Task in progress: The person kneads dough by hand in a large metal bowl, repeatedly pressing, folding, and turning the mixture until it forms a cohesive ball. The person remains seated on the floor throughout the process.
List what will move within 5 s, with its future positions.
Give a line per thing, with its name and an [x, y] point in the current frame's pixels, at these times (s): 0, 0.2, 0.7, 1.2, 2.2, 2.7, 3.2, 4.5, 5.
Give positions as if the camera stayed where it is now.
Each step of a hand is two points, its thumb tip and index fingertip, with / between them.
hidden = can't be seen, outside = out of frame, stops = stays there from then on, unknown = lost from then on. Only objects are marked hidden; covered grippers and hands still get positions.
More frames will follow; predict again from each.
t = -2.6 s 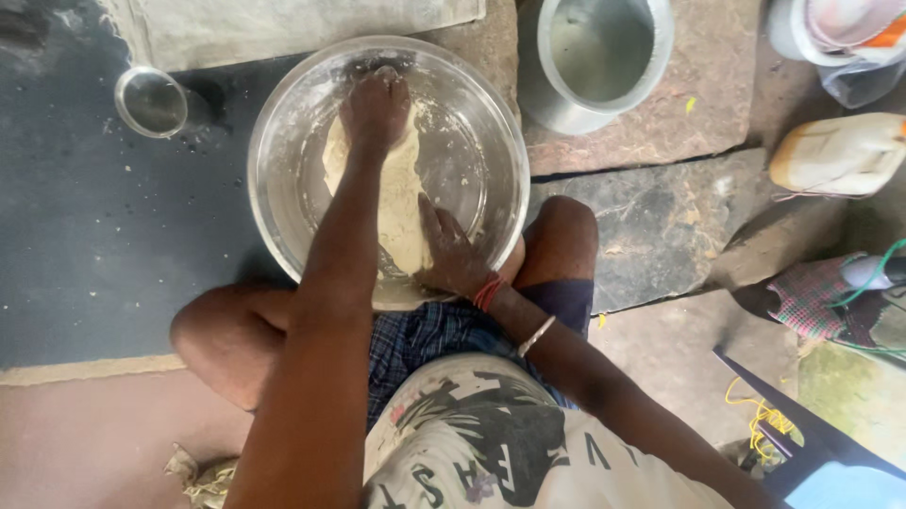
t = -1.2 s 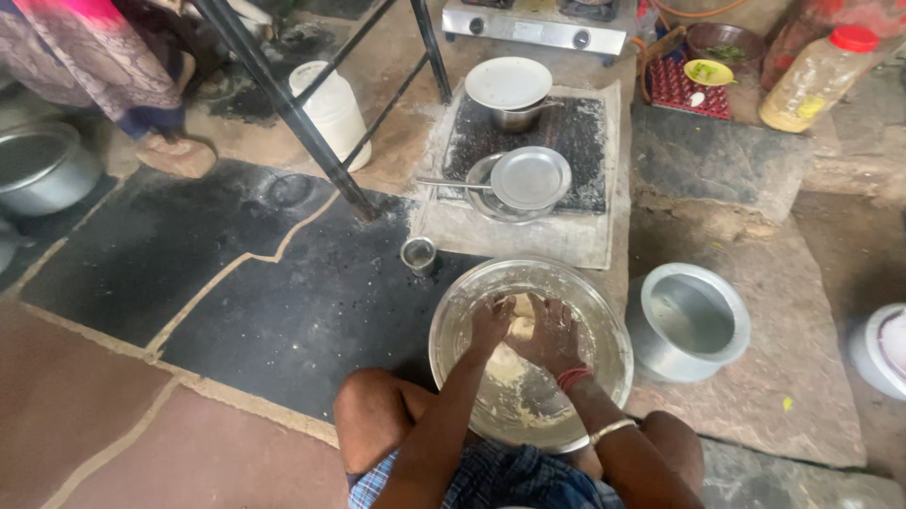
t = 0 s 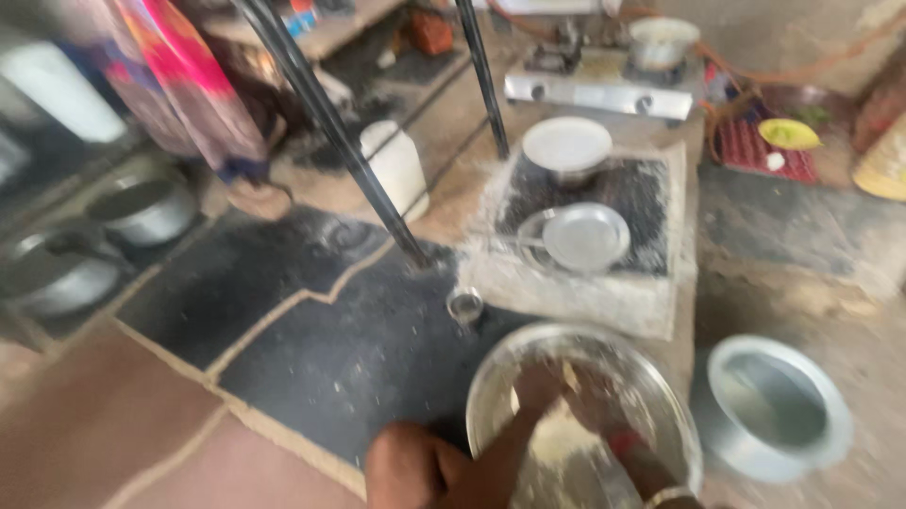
pale dough lump: [563, 421] [565, 417] [565, 422] [564, 420] [573, 459] [570, 433] [570, 428] [578, 408] [577, 405]
left hand: [574, 370]/[555, 347] [583, 395]/[560, 367] [602, 424]/[553, 381] [586, 387]/[553, 379] [565, 407]/[554, 441] [569, 448]/[556, 412] [562, 419]/[550, 411] [540, 435]/[582, 391] [543, 419]/[546, 380]
right hand: [554, 383]/[571, 351] [546, 444]/[563, 374] [554, 407]/[560, 376] [547, 378]/[552, 365] [548, 442]/[564, 439] [560, 504]/[577, 454] [551, 439]/[568, 424] [551, 477]/[542, 451] [599, 461]/[594, 448]

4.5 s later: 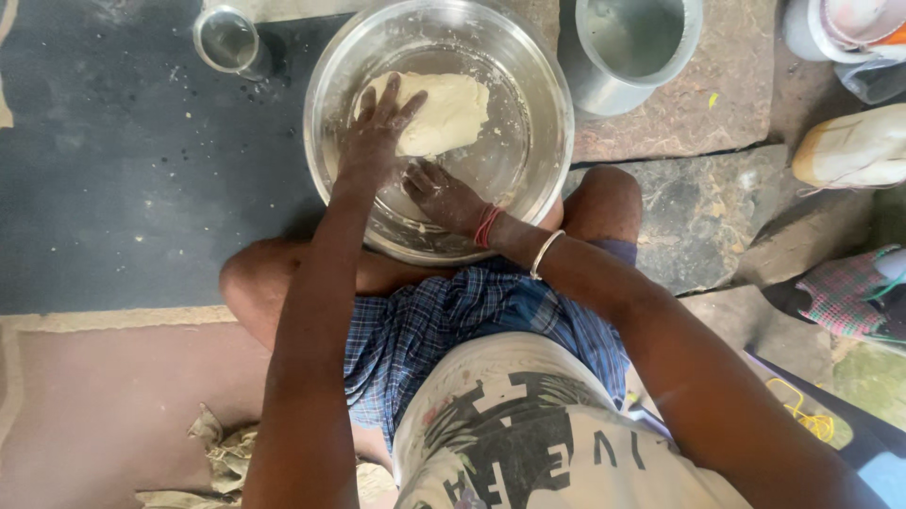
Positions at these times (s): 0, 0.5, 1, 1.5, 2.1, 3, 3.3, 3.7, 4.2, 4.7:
pale dough lump: [428, 115] [426, 112] [419, 110] [413, 120] [435, 134] [405, 117] stops
left hand: [398, 162]/[426, 92] [394, 145]/[381, 96] [416, 111]/[370, 86] [409, 105]/[384, 66] [407, 135]/[383, 79] [394, 121]/[337, 101] stops
right hand: [424, 197]/[406, 177] [463, 162]/[456, 152] [425, 90]/[416, 26] [415, 105]/[423, 94] [406, 180]/[414, 114] [396, 145]/[403, 68] [404, 142]/[402, 72] [406, 145]/[404, 73] [402, 151]/[404, 75] [400, 152]/[405, 73]

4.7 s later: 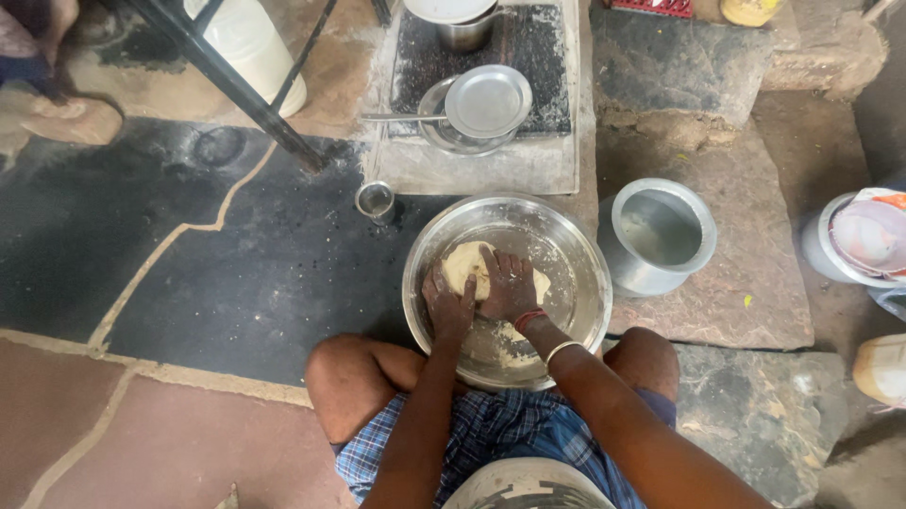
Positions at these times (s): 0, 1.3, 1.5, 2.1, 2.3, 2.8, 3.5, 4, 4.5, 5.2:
pale dough lump: [484, 274] [486, 274] [485, 275] [485, 276] [486, 274] [482, 272] [495, 306] [494, 327] [490, 316] [505, 315]
left hand: [474, 277]/[438, 258] [474, 277]/[437, 258] [475, 279]/[438, 259] [474, 278]/[438, 259] [475, 278]/[438, 259] [481, 276]/[440, 254] [504, 269]/[466, 248] [467, 279]/[463, 266] [472, 257]/[462, 272] [508, 287]/[487, 262]
right hand: [472, 300]/[487, 246] [473, 301]/[487, 245] [473, 299]/[487, 245] [472, 300]/[487, 246] [471, 301]/[487, 246] [494, 308]/[504, 245] [490, 345]/[497, 314] [465, 313]/[465, 261] [462, 287]/[468, 264] [484, 309]/[480, 270]

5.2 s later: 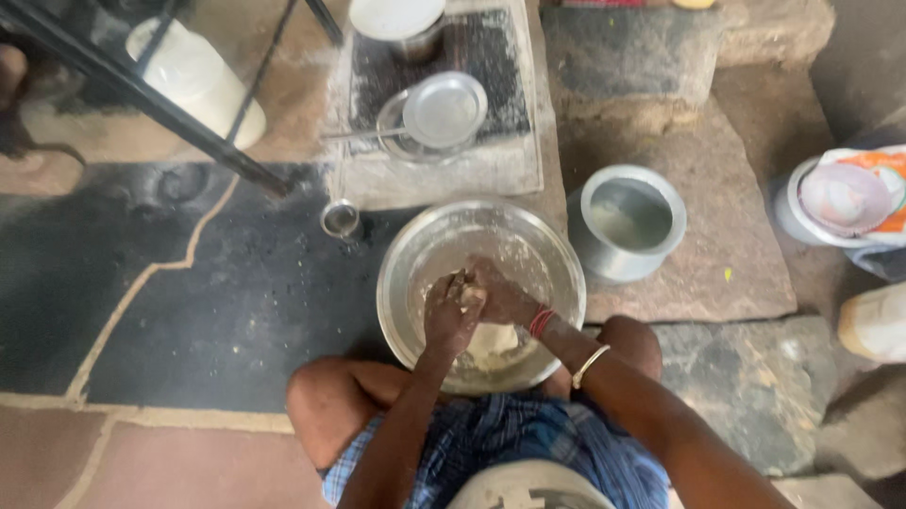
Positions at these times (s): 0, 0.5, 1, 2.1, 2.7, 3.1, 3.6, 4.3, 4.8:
pale dough lump: [481, 320] [472, 312] [472, 309] [453, 285] [456, 296] [464, 295] [456, 289] stops
left hand: [479, 291]/[458, 269] [521, 356]/[466, 306] [455, 273]/[436, 265] [476, 263]/[439, 256] [451, 239]/[434, 248] [465, 265]/[446, 261] [466, 299]/[454, 286] [475, 276]/[443, 263] [465, 253]/[448, 247]
right hand: [461, 315]/[453, 278] [471, 343]/[464, 306] [444, 299]/[444, 281] [444, 286]/[442, 250] [439, 263]/[442, 260] [449, 272]/[448, 260] [466, 335]/[463, 288] [450, 279]/[446, 263] [450, 265]/[452, 248]

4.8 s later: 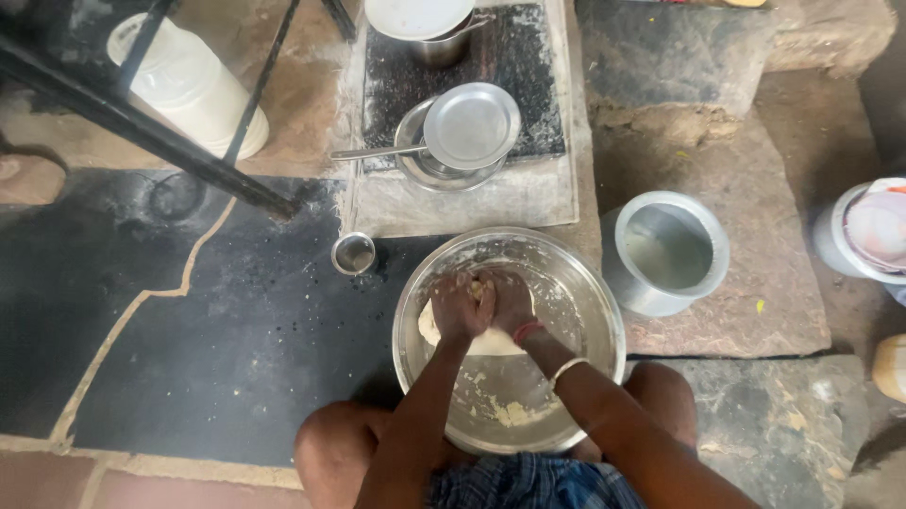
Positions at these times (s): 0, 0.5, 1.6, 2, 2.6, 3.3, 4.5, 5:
pale dough lump: [477, 321] [489, 354] [495, 367] [492, 367] [485, 356] [495, 360] [494, 336] [485, 348]
left hand: [490, 287]/[470, 276] [483, 349]/[467, 320] [501, 352]/[470, 322] [492, 312]/[465, 294] [508, 339]/[462, 328] [510, 303]/[481, 292] [510, 323]/[484, 311] [489, 294]/[480, 303]
right hand: [473, 299]/[475, 279] [510, 391]/[503, 360] [494, 416]/[515, 347] [500, 427]/[522, 370] [495, 393]/[517, 341] [515, 433]/[535, 381] [504, 359]/[507, 295] [480, 323]/[485, 299]

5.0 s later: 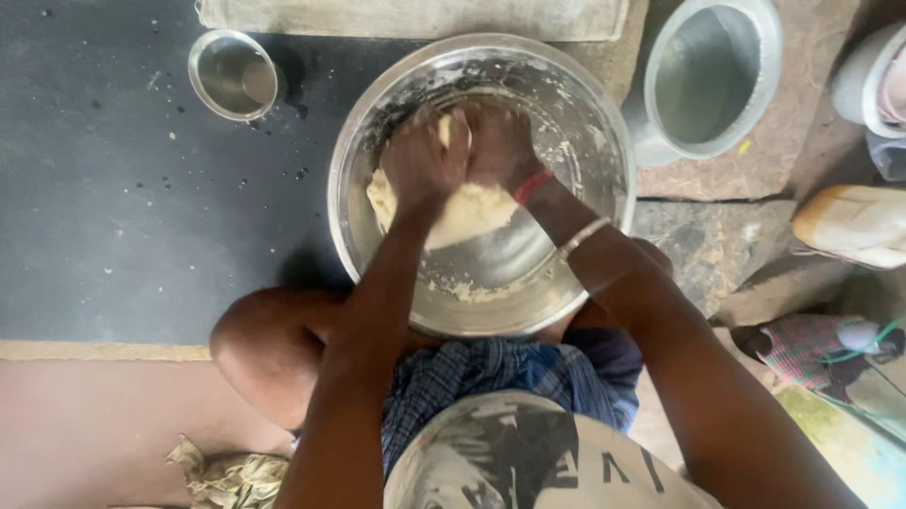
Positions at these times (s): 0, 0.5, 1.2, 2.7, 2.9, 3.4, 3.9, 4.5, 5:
pale dough lump: [446, 191] [443, 252] [465, 246] [452, 199] [461, 246] [465, 238] [505, 199] [488, 137] [504, 134]
left hand: [460, 121]/[442, 125] [462, 218]/[448, 204] [490, 199]/[470, 209] [460, 153]/[439, 164] [472, 225]/[456, 213] [486, 219]/[461, 237] [466, 165]/[455, 130] [447, 89]/[422, 65] [461, 133]/[438, 90]
right hand: [442, 156]/[450, 118] [459, 246]/[473, 212] [477, 265]/[498, 229] unknown

